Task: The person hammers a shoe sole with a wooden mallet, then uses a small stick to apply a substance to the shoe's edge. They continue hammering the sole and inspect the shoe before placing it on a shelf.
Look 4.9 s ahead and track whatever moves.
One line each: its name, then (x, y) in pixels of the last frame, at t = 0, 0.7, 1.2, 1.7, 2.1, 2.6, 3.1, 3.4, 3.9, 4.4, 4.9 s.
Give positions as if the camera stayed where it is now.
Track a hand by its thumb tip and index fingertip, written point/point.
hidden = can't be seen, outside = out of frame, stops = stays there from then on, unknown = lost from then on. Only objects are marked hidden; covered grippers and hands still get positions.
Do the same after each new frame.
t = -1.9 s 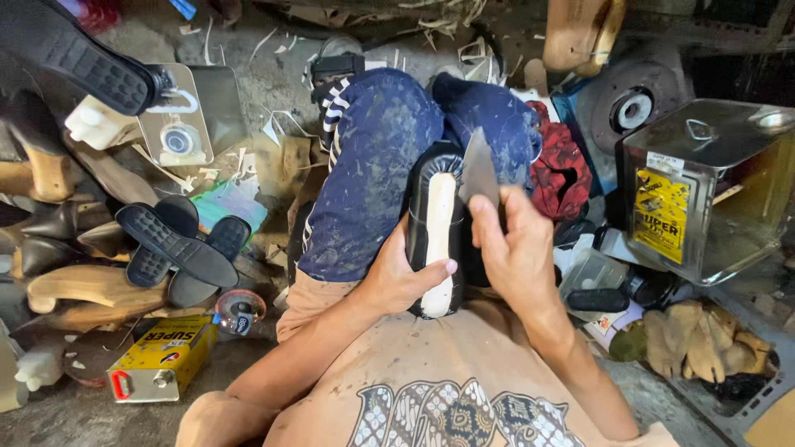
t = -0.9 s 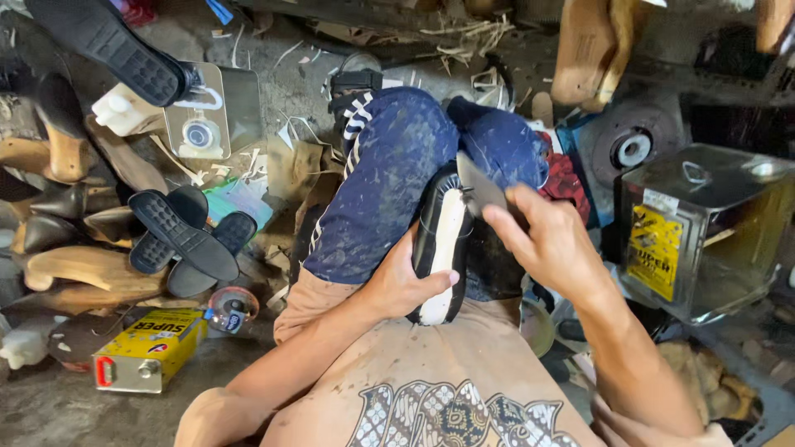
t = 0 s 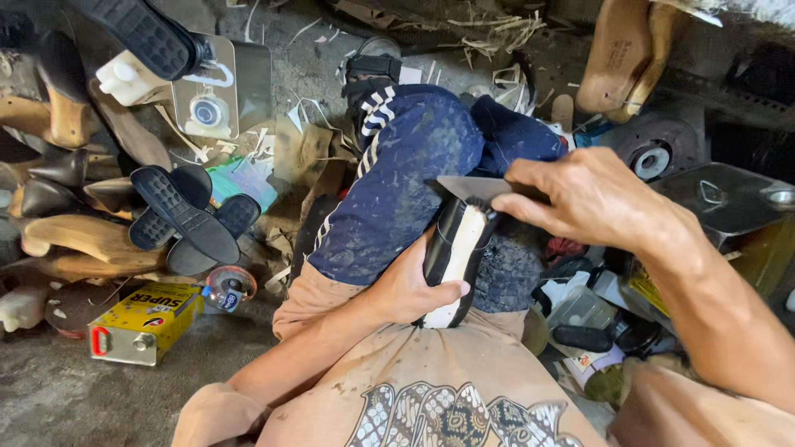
black shoe on a wooden last: (457, 258) (458, 247) (475, 220) (459, 208) (445, 209) (441, 223) (438, 213) (442, 212) (446, 255) (463, 264) (459, 253)
steel shoemaker's knife: (487, 191) (569, 229) outside outside stops
cobbler's hammer with wooden handle: hidden hidden outside outside outside (602, 258) (610, 266) (616, 272) (672, 296) (621, 302) (555, 239)
left hand: (465, 288)/(463, 227) (463, 285)/(458, 212) (465, 263)/(467, 188) (466, 244)/(477, 175) (460, 243)/(472, 175) (464, 229)/(473, 191) (449, 232)/(471, 182) (450, 239)/(474, 181) (411, 266)/(491, 253) (484, 260)/(522, 195) (505, 242)/(521, 184)
right hand: (502, 209)/(521, 196) (574, 256)/(582, 242) outside outside outside (571, 261)/(588, 251) (599, 267)/(575, 267) (598, 269)/(583, 311) (639, 303)/(631, 293) (595, 309)/(587, 305) (536, 254)/(538, 229)

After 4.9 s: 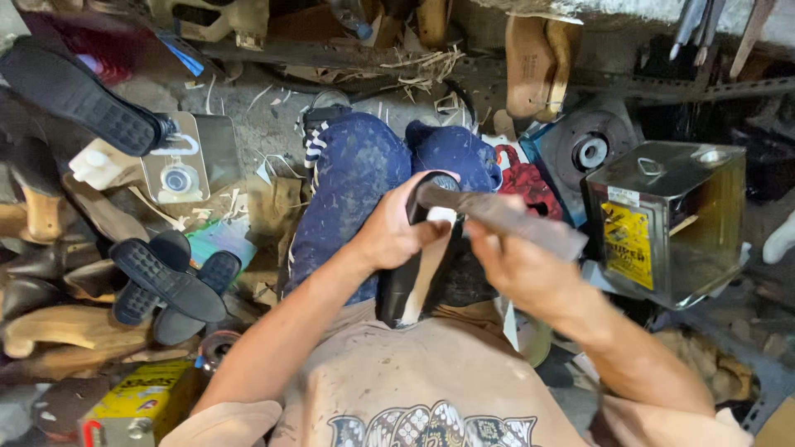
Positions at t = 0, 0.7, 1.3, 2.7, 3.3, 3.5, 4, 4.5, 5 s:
black shoe on a wooden last: (417, 251) (410, 242) (417, 243) (409, 241) (449, 254) (466, 281) (445, 292) (430, 280) (408, 326)
cobbler's hammer with wooden handle: (503, 223) (593, 201) (612, 228) (577, 271) (606, 225) (616, 266) (632, 332) (598, 282) outside
left hand: (452, 230)/(458, 180) (444, 233)/(454, 179) (442, 234)/(452, 184) (488, 257)/(479, 224) (515, 279)/(504, 241) (507, 317)/(505, 272) (475, 337)/(473, 284) (446, 314)/(446, 267) (382, 362)/(390, 287)
right hand: (486, 238)/(483, 216) (505, 223)/(507, 232) (529, 244)/(522, 250) (539, 270)/(547, 274) (576, 235)/(564, 283) (592, 276)/(581, 276) (576, 360)/(561, 319) (548, 295)/(547, 301) outside

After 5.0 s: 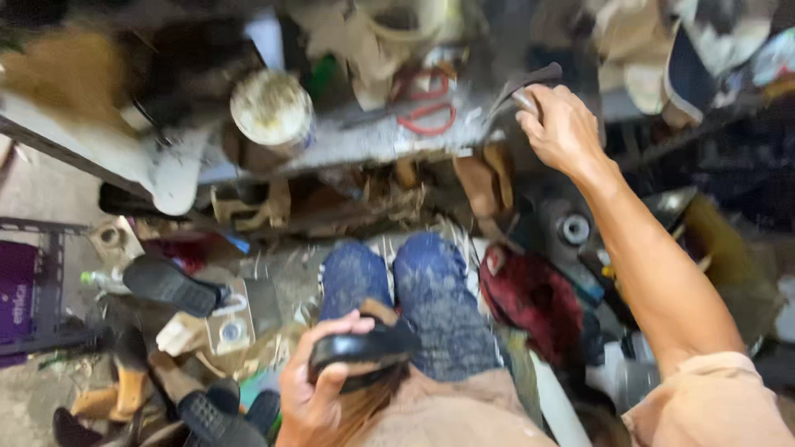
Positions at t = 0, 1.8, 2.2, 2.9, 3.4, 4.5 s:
black shoe on a wooden last: (363, 350) hidden hidden (426, 309) (409, 380) (411, 356)
cobbler's hammer with wooden handle: (532, 99) hidden hidden hidden hidden (549, 94)
black rubber sole: hidden (165, 185) (141, 163) (147, 400) outside (347, 333)
left hand: (339, 368)/(353, 331) (165, 159)/(143, 136) (140, 142)/(140, 136) (56, 422)/(98, 336) outside/(224, 387) (313, 364)/(358, 312)

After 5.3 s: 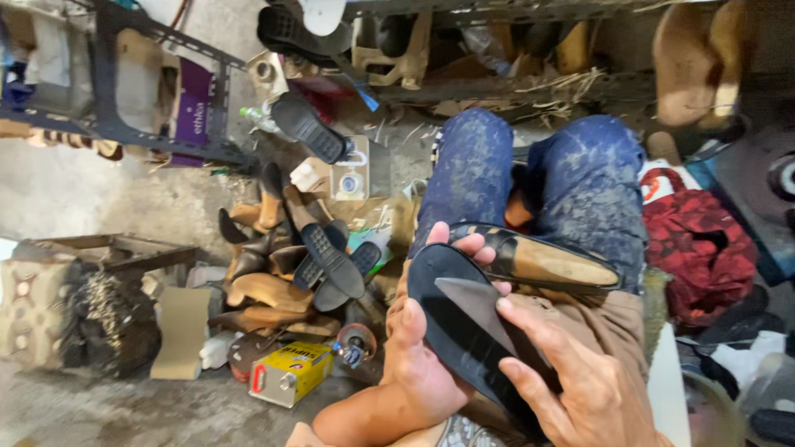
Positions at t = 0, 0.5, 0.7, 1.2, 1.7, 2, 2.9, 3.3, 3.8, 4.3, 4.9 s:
black shoe on a wooden last: (534, 258) (534, 258) (534, 258) (534, 258) (534, 258) (534, 258) (534, 258) (534, 258) (534, 258) (533, 265) (446, 195)
steel shoemaker's knife: (491, 317) (454, 327) (446, 326) (466, 323) (387, 286) (448, 123) (572, 223) outside outside hidden hidden
black rubber sole: (482, 338) (454, 350) (448, 351) (449, 350) (487, 366) (488, 354) (449, 295) (393, 292) (429, 230) (402, 213) (434, 201)
left hand: (409, 314)/(441, 238) (395, 348)/(415, 262) (389, 351)/(410, 265) (381, 341)/(404, 264) (412, 324)/(449, 284) (418, 331)/(437, 249) (381, 236)/(425, 178) (299, 251)/(327, 177) (425, 219)/(459, 184) (343, 198)/(398, 153) (410, 214)/(405, 129)
right hand: (513, 368)/(509, 307) (480, 370)/(469, 318) (475, 379)/(467, 324) (483, 360)/(469, 310) (434, 283)/(427, 245) (517, 184)/(509, 137) (585, 273)/(605, 221) outside outside (561, 304)/(556, 243) (490, 258)/(509, 204)

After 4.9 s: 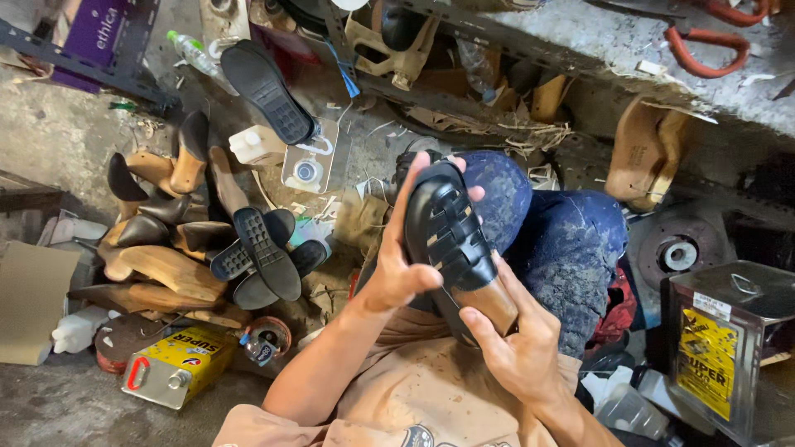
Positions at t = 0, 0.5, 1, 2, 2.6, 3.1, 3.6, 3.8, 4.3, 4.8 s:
black shoe on a wooden last: (460, 255) (396, 178) (374, 179) (456, 392) hidden outside (711, 240) (712, 216) (704, 200) (709, 196)
black rubber sole: (435, 248) (429, 246) (421, 248) (456, 310) (488, 317) (549, 273) (508, 235) (515, 230) (516, 230) (522, 228)
left hand: (434, 283)/(423, 162) (460, 285)/(427, 174) (457, 282)/(424, 181) (489, 326)/(471, 224) (523, 370)/(524, 230) (535, 331)/(576, 252) (532, 247)/(594, 247) (535, 245)/(598, 245) (534, 246)/(600, 246) (539, 248)/(605, 247)
right hand: (472, 314)/(503, 263) (471, 314)/(501, 263) (473, 320)/(504, 267) (502, 387)/(540, 296) (510, 397)/(550, 297) (623, 383)/(616, 287) outside (761, 129)/(759, 125) outside outside

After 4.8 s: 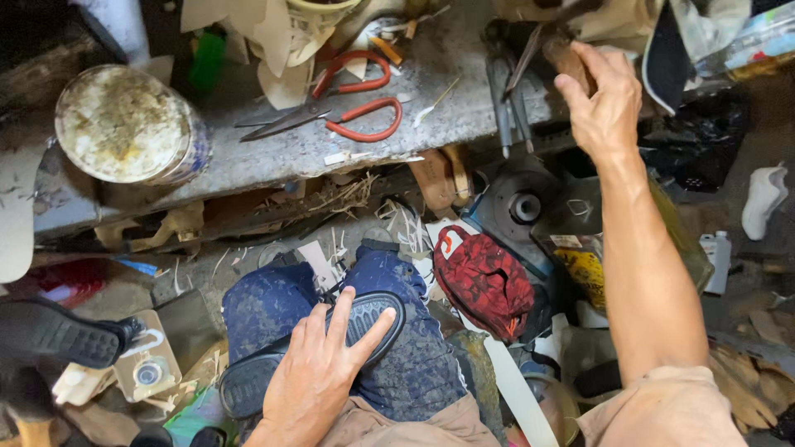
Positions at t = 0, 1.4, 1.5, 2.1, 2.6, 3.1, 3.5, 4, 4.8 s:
cobbler's hammer with wooden handle: (565, 56) (555, 146) (555, 146) (555, 146) (555, 146) (555, 146) (551, 83) (481, 345) (447, 341)
small nail: hidden (448, 234) (422, 299) (387, 324) (376, 327) hidden hidden hidden hidden
left hand: (344, 353)/(391, 320) (343, 348)/(379, 316) (349, 347)/(371, 310) (353, 347)/(368, 310) (355, 344)/(368, 309) (353, 350)/(374, 311) (352, 351)/(373, 312) (358, 345)/(379, 310) (356, 343)/(373, 309)
right hand: (561, 87)/(574, 54) (455, 225)/(449, 207) (430, 290)/(427, 274) (395, 325)/(392, 320) (378, 327)/(381, 325) (505, 217)/(517, 187) (551, 99)/(564, 75) (489, 370)/(496, 340) (448, 367)/(461, 332)

